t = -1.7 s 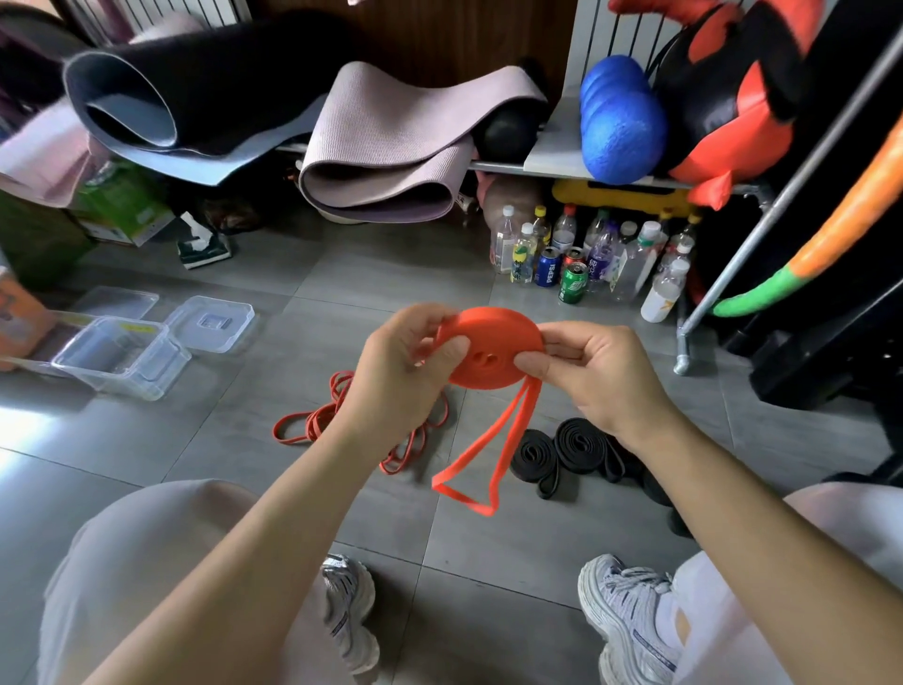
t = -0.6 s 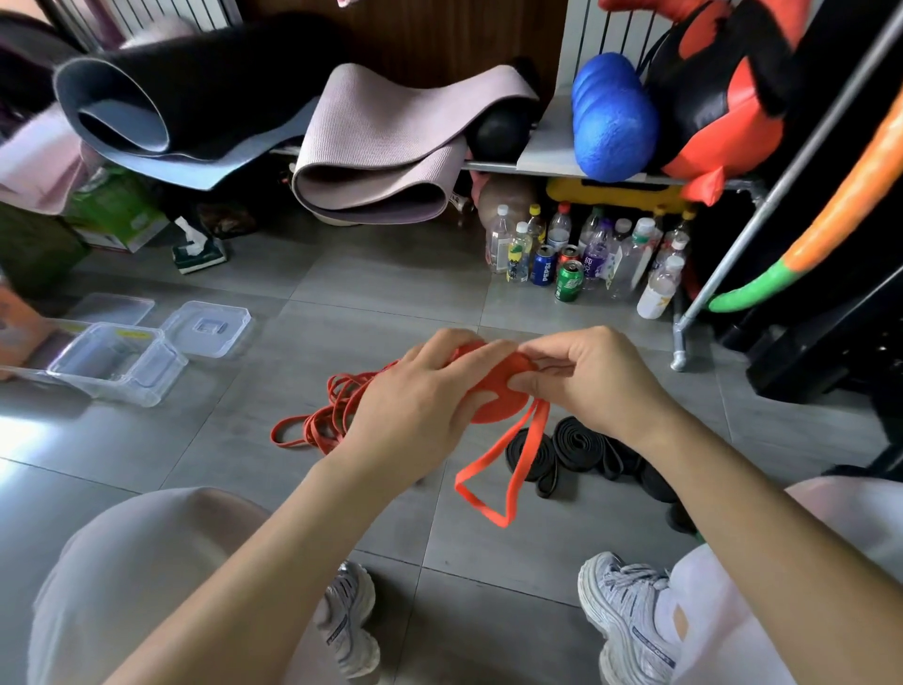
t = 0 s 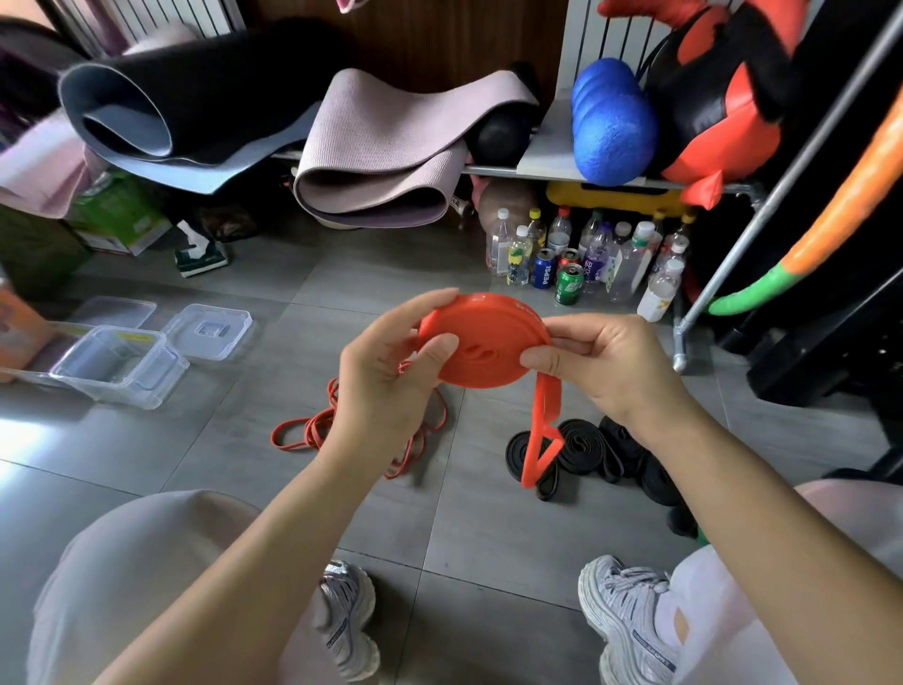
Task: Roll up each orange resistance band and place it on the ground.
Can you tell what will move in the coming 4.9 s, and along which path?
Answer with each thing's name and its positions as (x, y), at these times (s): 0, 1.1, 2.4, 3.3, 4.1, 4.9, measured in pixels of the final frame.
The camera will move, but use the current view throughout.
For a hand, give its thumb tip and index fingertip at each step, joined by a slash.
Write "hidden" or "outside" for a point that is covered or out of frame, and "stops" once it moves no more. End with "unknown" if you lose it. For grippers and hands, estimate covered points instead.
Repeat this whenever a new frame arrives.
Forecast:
bright orange resistance band: (484, 342) (490, 395) (474, 365) (345, 347) (472, 412) (472, 392)
left hand: (452, 335)/(456, 291) (478, 384)/(488, 368) (449, 358)/(468, 305) (322, 347)/(317, 290) (465, 396)/(469, 356) (439, 384)/(452, 367)
right hand: (525, 365)/(516, 326) (504, 395)/(491, 366) (507, 395)/(505, 372) (537, 418)/(529, 417) (499, 420)/(490, 394) (504, 410)/(496, 386)

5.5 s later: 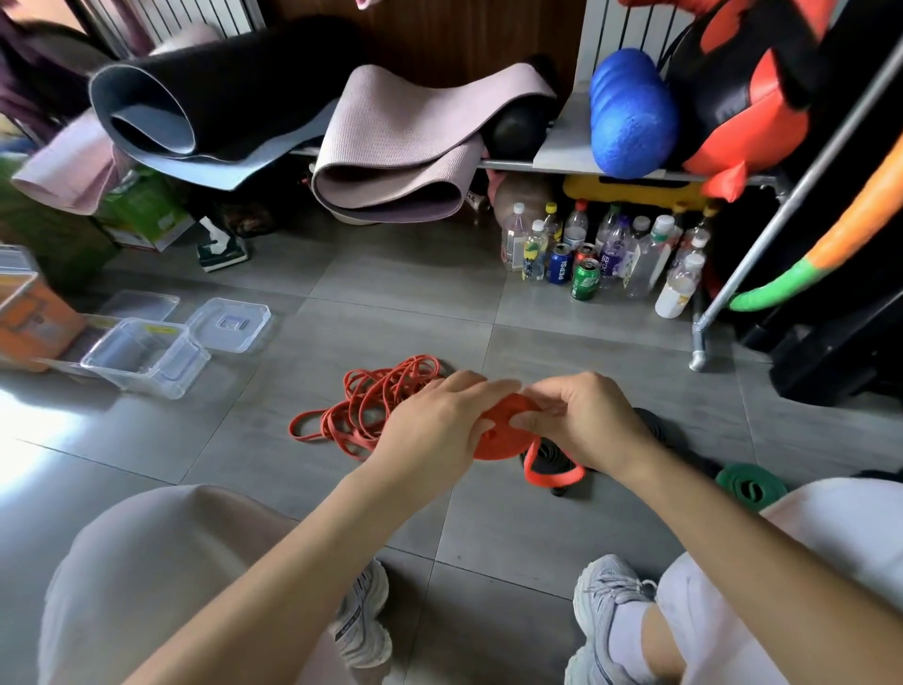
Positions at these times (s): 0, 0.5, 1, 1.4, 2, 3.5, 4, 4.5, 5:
bright orange resistance band: (505, 428) (495, 380) (502, 433) (495, 388) (507, 416) (494, 401) (504, 417) (511, 398) (518, 408)
left hand: (489, 414)/(518, 379) (461, 366)/(479, 329) (492, 406)/(527, 383) (466, 365)/(494, 332) (491, 396)/(526, 367) (473, 392)/(478, 376) (490, 408)/(491, 404) (500, 387)/(498, 387) (508, 398)/(505, 394)
right hand: (510, 422)/(503, 404) (528, 390)/(520, 360) (512, 423)/(503, 400) (523, 391)/(519, 367) (512, 396)/(515, 364) (517, 410)/(520, 413) (521, 428)/(524, 429) (529, 405)/(532, 406) (531, 420)/(543, 420)

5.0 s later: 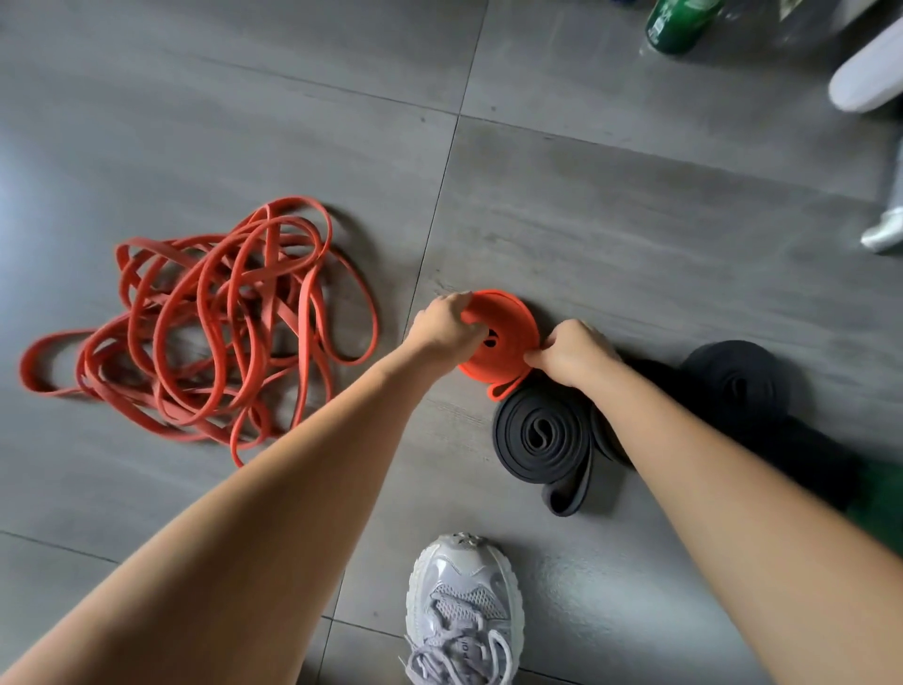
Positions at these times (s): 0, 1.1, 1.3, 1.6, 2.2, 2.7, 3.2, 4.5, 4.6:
left hand: (480, 330)/(474, 296) (334, 490)/(308, 455) (306, 499)/(299, 453) (275, 461)/(276, 450) unknown
right hand: (523, 356)/(546, 359) (381, 432)/(397, 403) (373, 455)/(387, 430) (350, 471)/(364, 436) unknown

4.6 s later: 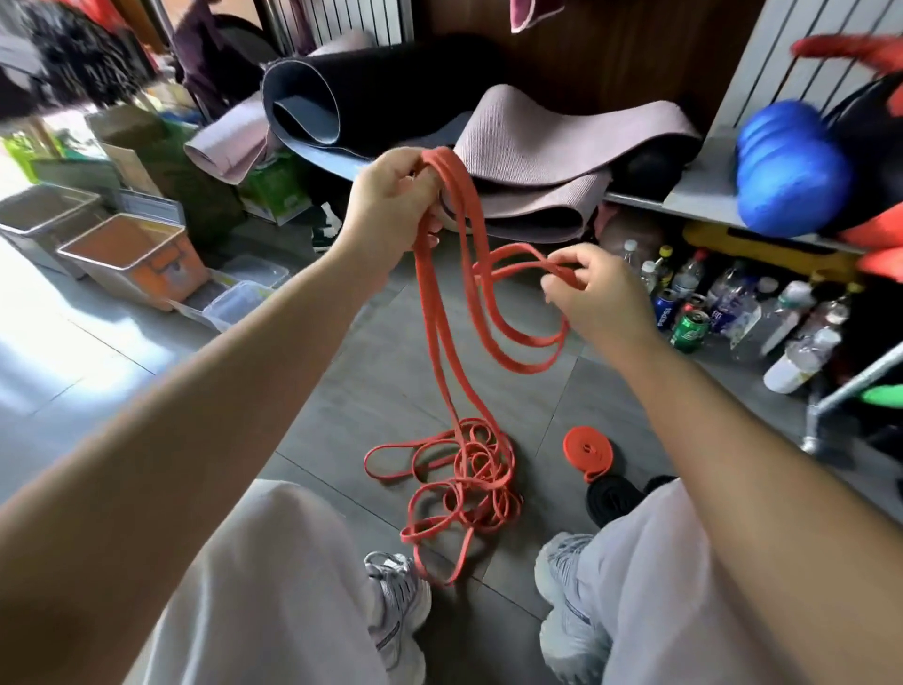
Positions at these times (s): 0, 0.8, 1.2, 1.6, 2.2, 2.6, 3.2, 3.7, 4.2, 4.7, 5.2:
darker orange resistance band: (477, 275) (515, 315) (538, 337) (534, 331) (518, 306) (520, 372) (528, 310) (506, 354) (516, 387) (529, 351) (527, 380)
left hand: (436, 171)/(452, 176) (513, 328)/(466, 291) (527, 347)/(524, 341) (526, 332)/(528, 325) (509, 301)/(515, 293) (526, 376)/(526, 343) (528, 315)/(526, 304) (495, 349)/(503, 333) (513, 387)/(518, 371) (533, 365)/(536, 344) (523, 365)/(526, 360)
right hand: (548, 282)/(544, 269) (543, 323)/(534, 317) (531, 384)/(535, 359) (536, 345)/(528, 324) (520, 329)/(512, 308) (522, 369)/(518, 372) (532, 338)/(531, 315) (505, 360)/(499, 345) (507, 381)/(502, 374) (531, 350)/(529, 330) (522, 371)/(516, 366)

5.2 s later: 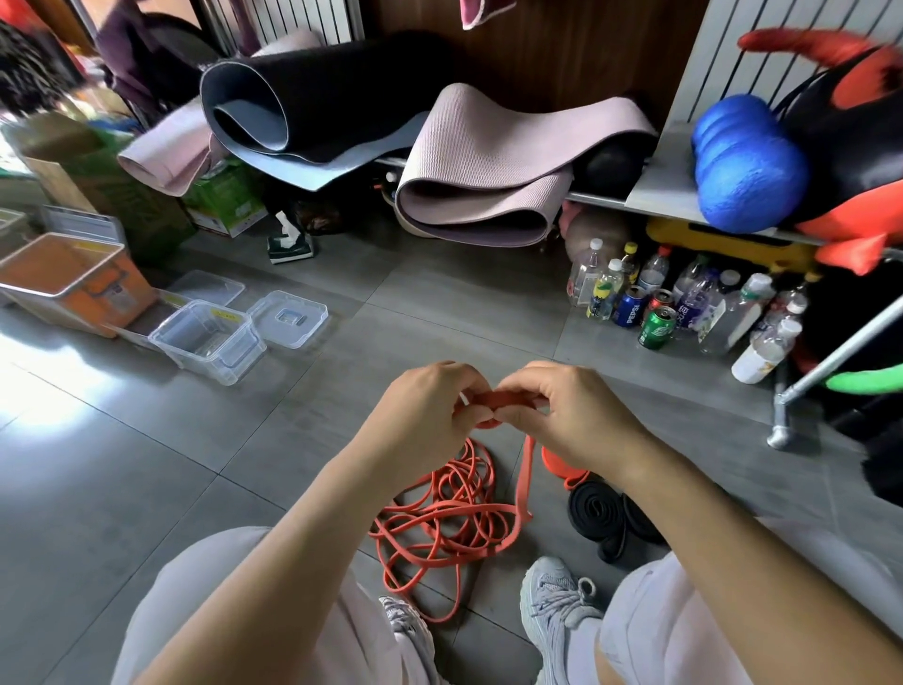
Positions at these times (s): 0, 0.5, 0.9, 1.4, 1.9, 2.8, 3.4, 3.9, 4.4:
darker orange resistance band: (498, 404) (494, 345) (497, 391) (495, 360) (490, 364) (496, 367) (497, 388) (480, 349) (493, 362)
left hand: (491, 398)/(494, 390) (481, 350)/(488, 339) (475, 379)/(490, 368) (474, 364)/(474, 332) (473, 357)/(484, 331) (483, 367)/(509, 330) (474, 382)/(514, 338) (468, 349)/(476, 310) (479, 361)/(481, 325)
right hand: (491, 405)/(484, 397) (500, 365)/(499, 341) (491, 396)/(481, 389) (495, 382)/(491, 362) (496, 383)/(495, 355) (501, 379)/(500, 356) (496, 395)/(493, 376) (498, 372)/(499, 350) (501, 377)/(496, 358)

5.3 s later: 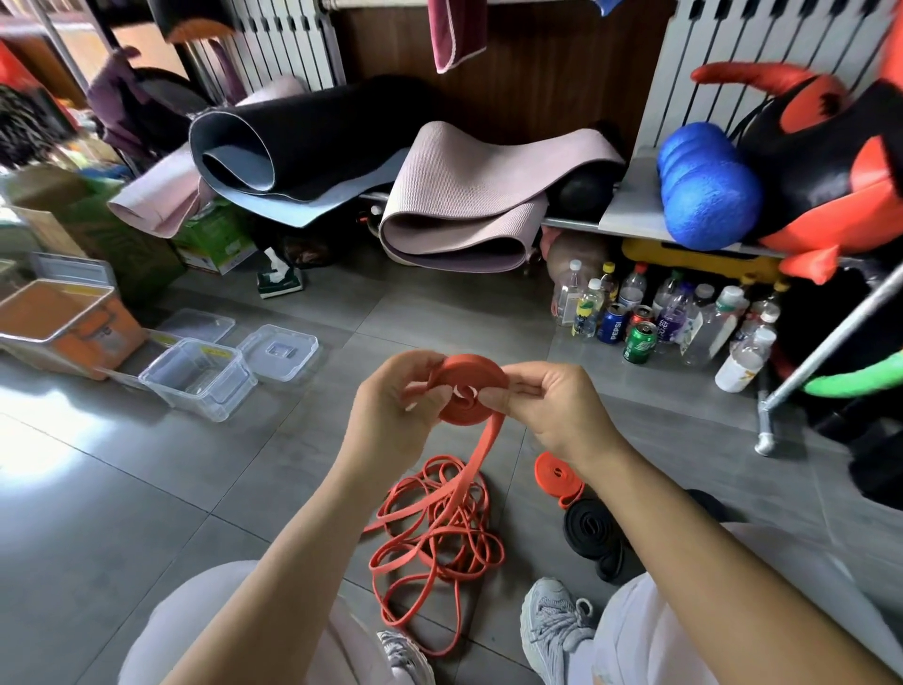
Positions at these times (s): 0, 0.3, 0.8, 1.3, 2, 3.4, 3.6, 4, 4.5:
darker orange resistance band: (467, 388) (471, 418) (474, 424) (476, 375) (478, 403) (476, 376) (479, 396) (493, 406) (491, 375)
left hand: (443, 392)/(448, 363) (451, 413)/(465, 387) (458, 424)/(468, 388) (453, 380)/(456, 341) (467, 392)/(473, 363) (458, 377)/(457, 356) (459, 402)/(464, 361) (464, 402)/(493, 364) (472, 383)/(468, 335)
right hand: (478, 401)/(473, 378) (475, 420)/(471, 402) (479, 424)/(474, 408) (492, 399)/(492, 370) (494, 409)/(483, 392) (495, 399)/(497, 374) (494, 410)/(488, 384) (503, 422)/(499, 400) (512, 394)/(509, 371)

